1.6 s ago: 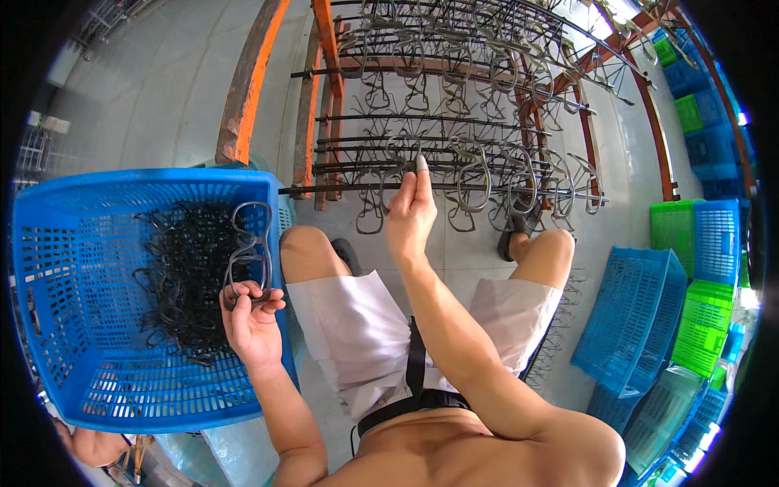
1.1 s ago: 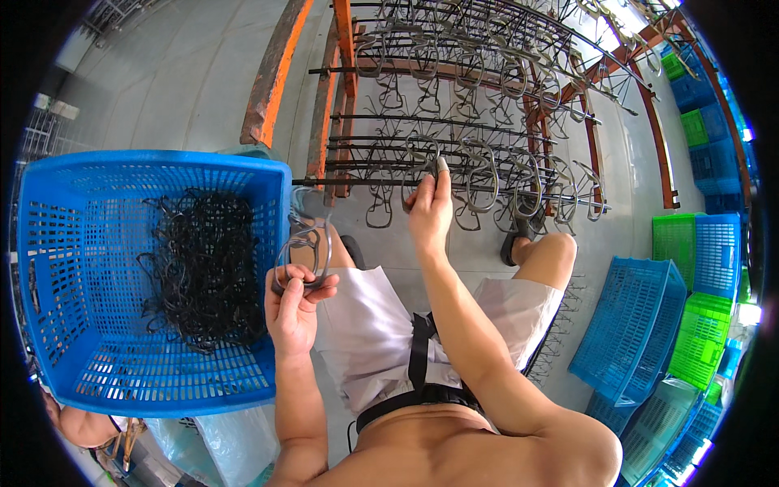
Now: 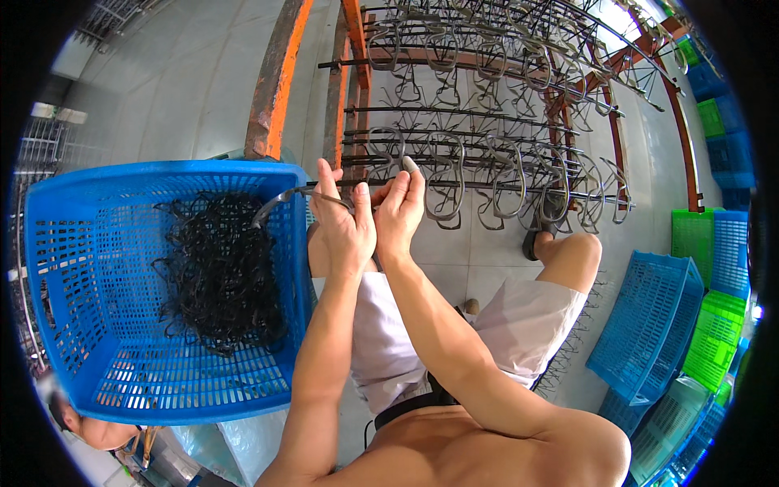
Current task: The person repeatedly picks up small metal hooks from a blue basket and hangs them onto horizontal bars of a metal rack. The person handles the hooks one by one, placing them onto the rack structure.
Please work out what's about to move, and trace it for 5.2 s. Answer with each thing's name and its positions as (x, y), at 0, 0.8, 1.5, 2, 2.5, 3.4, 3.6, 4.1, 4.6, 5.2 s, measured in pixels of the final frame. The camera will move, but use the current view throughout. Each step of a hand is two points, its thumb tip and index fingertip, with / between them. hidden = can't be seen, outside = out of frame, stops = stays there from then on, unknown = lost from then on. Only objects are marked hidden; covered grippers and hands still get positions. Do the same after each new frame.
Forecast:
black rod with wire clips: (475, 185) (475, 185) (475, 185) (475, 185) (475, 185) (484, 181) (505, 174) (689, 238) hidden hidden
dark eyeglass-shaped frame: (387, 164) (382, 160) (380, 162) (387, 167) (367, 175) (367, 175) hidden hidden hidden hidden
dark eyeglass-shaped frame: (298, 201) (301, 186) (305, 179) hidden hidden hidden hidden hidden hidden hidden
left hand: (362, 188)/(320, 163) (358, 180)/(337, 160) (361, 177)/(362, 172) (337, 199)/(324, 179) (280, 236)/(272, 234) (321, 189)/(316, 176) (336, 176)/(331, 162) (383, 94)/(373, 28) unknown
right hand: (399, 174)/(401, 160) (384, 176)/(391, 161) (388, 178)/(395, 162) (389, 171)/(402, 153) (627, 243)/(626, 236) (616, 199)/(618, 190) (643, 211)/(646, 204) (735, 305)/(738, 303) unknown

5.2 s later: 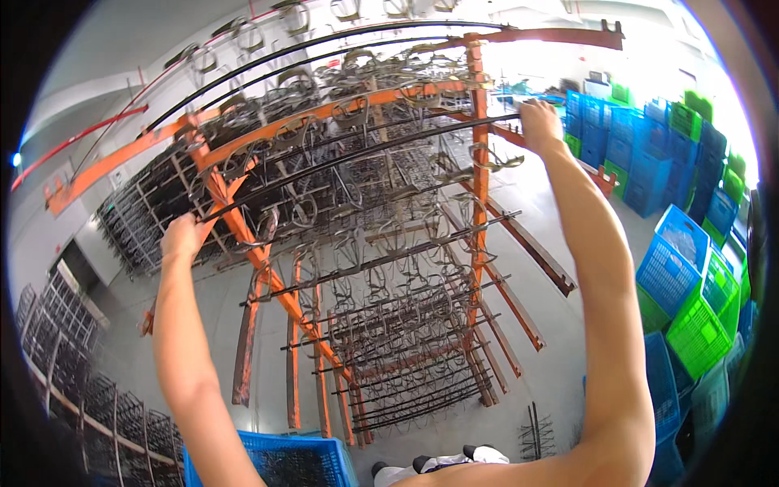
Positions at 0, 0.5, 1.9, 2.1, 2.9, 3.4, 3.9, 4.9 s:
left hand: (201, 224)/(193, 222) (344, 349)/(339, 348) (370, 436)/(371, 438) (370, 434)/(371, 436) (378, 437)/(383, 441) (385, 437)/(387, 442) (368, 440)/(373, 443) outside
right hand: (526, 123)/(525, 117) (503, 132)/(511, 128) (472, 403)/(471, 408) (475, 403)/(474, 407) (499, 407)/(498, 412) (526, 399)/(524, 405) (507, 396)/(505, 402) (493, 404)/(491, 407)

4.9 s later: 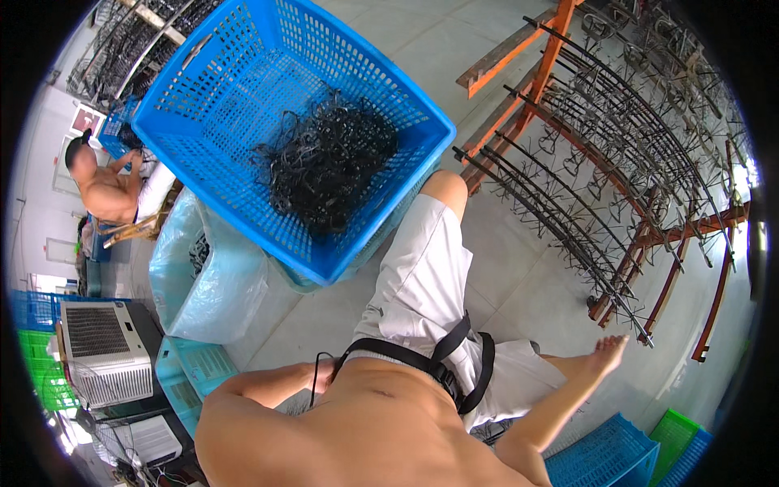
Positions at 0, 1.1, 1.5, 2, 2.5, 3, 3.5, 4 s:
dark eyeglass-shaped frame: hidden hidden hidden (336, 190) (404, 189) (580, 288) (666, 352) (660, 325)
left hand: (352, 366)/(361, 378) (373, 179)/(367, 176) (359, 181)/(356, 183) (375, 192)/(376, 194) (346, 176)/(348, 182) (353, 165)/(346, 151) (350, 178)/(344, 173) (329, 187)/(331, 176)
right hand: (622, 331)/(614, 331) (474, 300)/(478, 302) (500, 264)/(501, 269) (372, 188)/(370, 191) (426, 187)/(426, 173) (616, 273)/(616, 264) (650, 368)/(652, 363) (642, 336)/(644, 328)

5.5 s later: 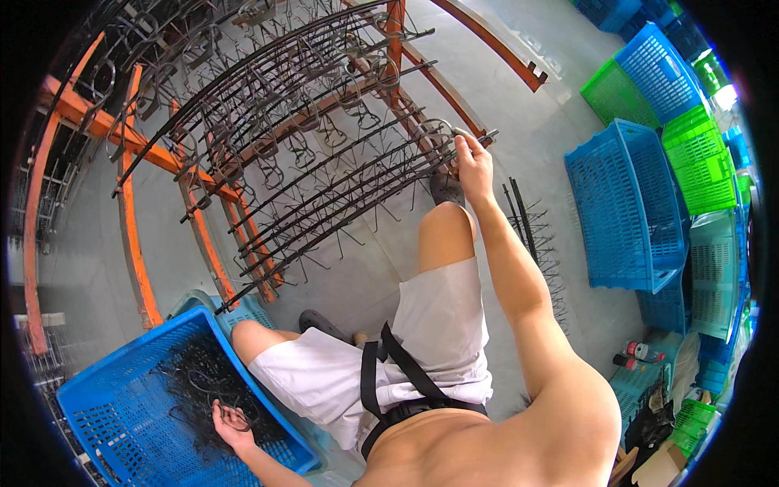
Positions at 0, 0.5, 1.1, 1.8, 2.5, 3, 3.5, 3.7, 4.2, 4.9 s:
dark eyeglass-shaped frame: hidden hidden (216, 403) (227, 395) (228, 320) (329, 278) (422, 193) (430, 182) (412, 166) (391, 169)
dark eyeglass-shaped frame: hidden hidden (194, 397) (222, 416) (277, 381) (353, 335) (320, 318) (320, 326) (331, 322) (330, 329)
left hand: (214, 407)/(215, 401) (213, 405)/(210, 399) (217, 418)/(215, 405) (227, 424)/(220, 416) (278, 399)/(281, 394) (349, 328)/(354, 324) (327, 330)/(329, 327) (320, 341)/(318, 333) (333, 333)/(334, 329) (333, 337)/(337, 334)
right hand: (459, 139)/(453, 135) (429, 158)/(454, 144) (210, 384)/(206, 377) (214, 371)/(208, 371) (233, 328)/(217, 316) (360, 282)/(332, 284) (440, 212)/(432, 199) (453, 192)/(452, 184) (431, 171)/(424, 166) (400, 169)/(400, 160)

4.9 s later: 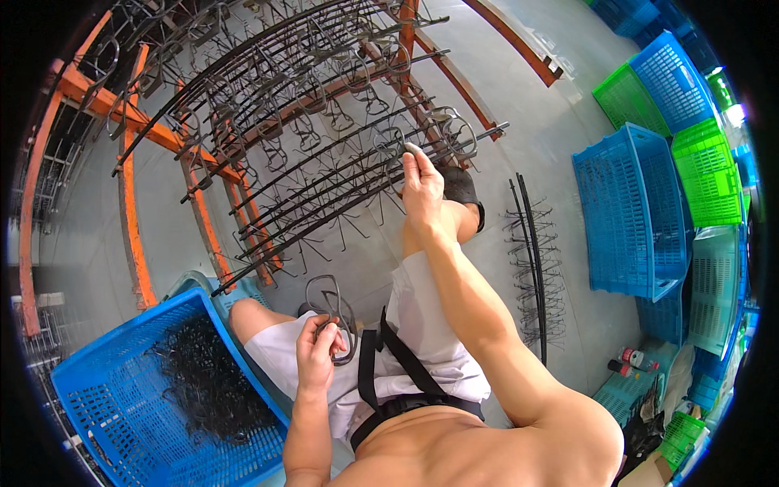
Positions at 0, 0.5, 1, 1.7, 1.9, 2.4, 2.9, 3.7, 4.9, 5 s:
dark eyeglass-shaped frame: (399, 156) (417, 151) (417, 163) stops
dark eyeglass-shaped frame: (329, 317) (329, 309) (346, 247) (376, 181) (373, 181) (357, 185) (373, 183) hidden (366, 188) (366, 188)
dark eyeglass-shaped frame: (340, 328) (330, 326) (312, 295) (297, 342) (296, 342) (307, 342) (295, 324) (237, 348) (318, 211) (319, 210)
left hand: (331, 325)/(335, 322) (325, 321)/(333, 314) (340, 310)/(335, 292) (299, 347)/(287, 330) (308, 355)/(304, 336) (317, 348)/(311, 340) (313, 342)/(305, 334) (297, 343)/(284, 340) (248, 401)/(242, 397) (234, 395)/(230, 391)
right hand: (409, 156)/(409, 148) (420, 152)/(420, 142) (374, 255)/(368, 239) (397, 185)/(389, 172) (393, 186)/(387, 171) (366, 190)/(367, 175) (380, 201)/(388, 178) (357, 154)/(383, 125) (347, 205)/(344, 196) (346, 205)/(344, 195)

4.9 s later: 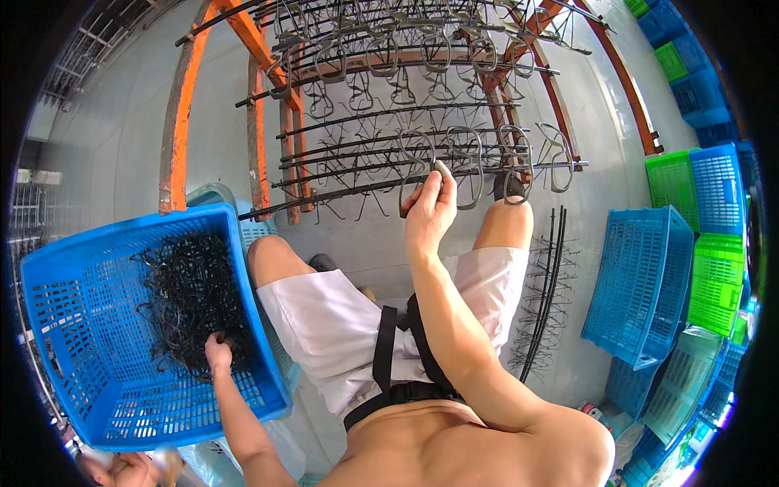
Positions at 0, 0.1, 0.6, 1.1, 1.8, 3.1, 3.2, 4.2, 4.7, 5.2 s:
dark eyeglass-shaped frame: (417, 170) (418, 169) (414, 168) (413, 169) (402, 170) (410, 173) stops
dark eyeglass-shaped frame: hidden hidden hidden hidden hidden (292, 339) (288, 333) (359, 178) (372, 186) (353, 178)
bunch of dark eyeglass-shaped frames: hidden hidden hidden (213, 328) (218, 318) (266, 293) (266, 292) (231, 300) (239, 309) (234, 301)
left hand: (229, 338)/(224, 333) (218, 329)/(214, 324) (232, 320)/(221, 313) (217, 328)/(196, 324) (220, 320)/(205, 316) (225, 312)/(231, 308) (221, 312)/(226, 306) (225, 316)/(219, 301) (236, 318)/(227, 306) (237, 318)/(230, 303)
right hand: (437, 175)/(433, 164) (435, 174)/(433, 163) (432, 174)/(430, 159) (429, 174)/(428, 157) (412, 176)/(419, 158) (314, 340)/(314, 329) (322, 326)/(321, 319) (372, 179)/(370, 168) (380, 182)/(378, 173) (360, 189)/(367, 166)

